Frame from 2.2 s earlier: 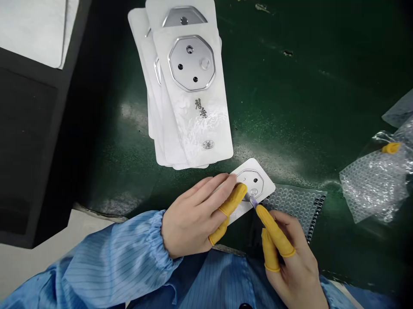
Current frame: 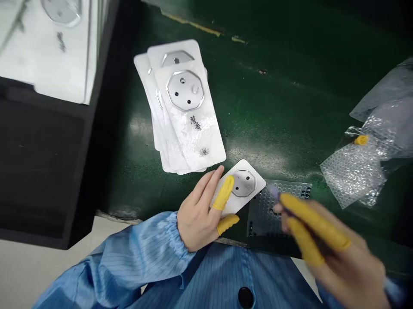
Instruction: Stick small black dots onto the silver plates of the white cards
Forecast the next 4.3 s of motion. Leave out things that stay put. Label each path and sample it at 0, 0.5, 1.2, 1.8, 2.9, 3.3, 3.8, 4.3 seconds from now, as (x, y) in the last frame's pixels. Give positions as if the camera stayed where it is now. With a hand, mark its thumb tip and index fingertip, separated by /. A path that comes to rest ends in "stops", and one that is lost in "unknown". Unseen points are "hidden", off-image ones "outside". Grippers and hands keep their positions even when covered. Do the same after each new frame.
white card with silver plate: (232, 192) (247, 212) hidden outside (265, 236) (258, 228) (312, 292) (309, 281)
purple tweezers: (287, 203) (316, 145) stops
clear sheet of black dots: (277, 210) (277, 210) hidden hidden (305, 209) (299, 202) (380, 239) (380, 239)
left hand: (241, 219)/(233, 181) (250, 219)/(243, 190) unknown
right hand: (291, 224)/(279, 200) (303, 203)/(323, 170) unknown

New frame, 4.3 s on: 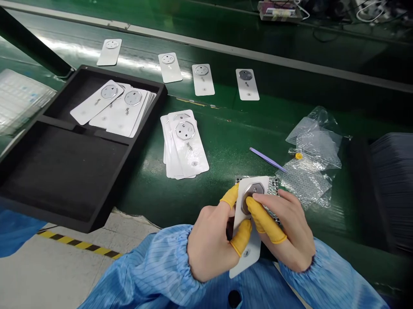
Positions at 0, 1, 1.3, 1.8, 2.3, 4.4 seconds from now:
white card with silver plate: (248, 225) (256, 234) (255, 240) (251, 221) (242, 216) (241, 132)
left hand: (250, 227)/(251, 219) (262, 219)/(264, 205) (253, 218)/(254, 222) (249, 203)/(258, 199) (247, 193)/(247, 190) (241, 109)/(235, 109)
right hand: (261, 221)/(250, 207) (266, 211)/(287, 190) (262, 221)/(281, 196) (259, 203)/(275, 182) (254, 205)/(274, 190) (285, 193)/(296, 169)

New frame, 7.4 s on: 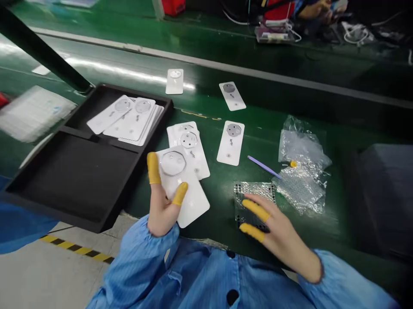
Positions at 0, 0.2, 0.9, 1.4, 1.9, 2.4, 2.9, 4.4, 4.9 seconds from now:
white card with silver plate: hidden (204, 216) (230, 228) (228, 226) (236, 230) (234, 225) (201, 201) (221, 224) (233, 230)
right hand: (245, 219)/(241, 199) (251, 230)/(244, 217) (248, 226)/(242, 215) (249, 214)/(245, 209) (247, 231)/(244, 226) (246, 232)/(237, 220) (251, 226)/(249, 209) (249, 217)/(247, 213) (250, 236)/(234, 221)

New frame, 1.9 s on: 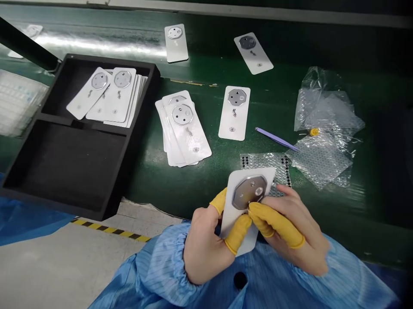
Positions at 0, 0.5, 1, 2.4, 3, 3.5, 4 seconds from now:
white card with silver plate: (245, 212) (241, 207) (203, 183) (227, 206) (242, 212) (207, 175) (112, 94)
left hand: (251, 221)/(248, 194) (249, 222)/(243, 200) (212, 191)/(201, 165) (227, 210)/(226, 203) (240, 223)/(236, 229) (189, 172)/(178, 144) (106, 74)/(96, 64)
right hand: (259, 214)/(255, 210) (257, 215)/(245, 202) (261, 205)/(259, 189) (259, 197)/(257, 193) (262, 220)/(242, 204) (269, 201)/(268, 173) (279, 186)/(277, 164)

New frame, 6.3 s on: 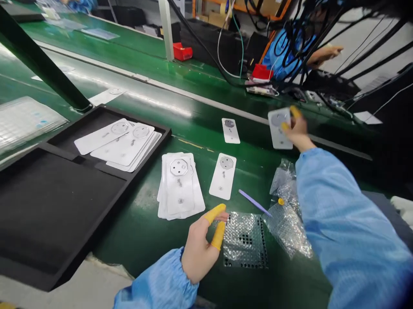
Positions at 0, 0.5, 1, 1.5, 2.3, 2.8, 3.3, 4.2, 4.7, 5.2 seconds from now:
white card with silver plate: (281, 129) (189, 221) (207, 249) (230, 266) (225, 257) (225, 268) (225, 277) (220, 256) (199, 240) (233, 271)
clear sheet of black dots: (245, 239) (244, 238) (246, 247) (253, 267) (245, 251) (239, 254) stops
bunch of clear plastic wrappers: (285, 179) (285, 179) (285, 179) (285, 179) (285, 179) (285, 179) (285, 179) (295, 185) (304, 206) (304, 206)
left hand: (220, 226)/(225, 209) (197, 232)/(190, 209) (217, 245)/(213, 241) (234, 260)/(232, 262) (224, 262)/(227, 261) (226, 278)/(212, 229) (229, 286)/(225, 248) (227, 254)/(209, 214) (208, 245)/(177, 204) (237, 283)/(223, 231)
right hand: (279, 119)/(283, 109) (244, 275)/(238, 258) (258, 292)/(255, 277) unknown

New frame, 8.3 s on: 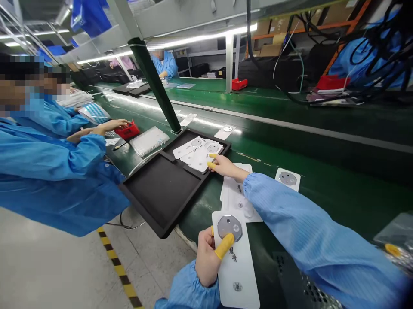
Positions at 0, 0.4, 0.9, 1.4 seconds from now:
white card with silver plate: (234, 257) (241, 256) (262, 275) (289, 303)
clear sheet of black dots: (298, 283) (298, 283) (313, 282) (324, 284)
left hand: (237, 238)/(234, 236) (244, 243)/(238, 236) (271, 254)/(267, 247) (302, 280)/(302, 282)
right hand: (206, 158)/(206, 158) (283, 219)/(271, 205) outside/(333, 295) (316, 298)/(307, 280)

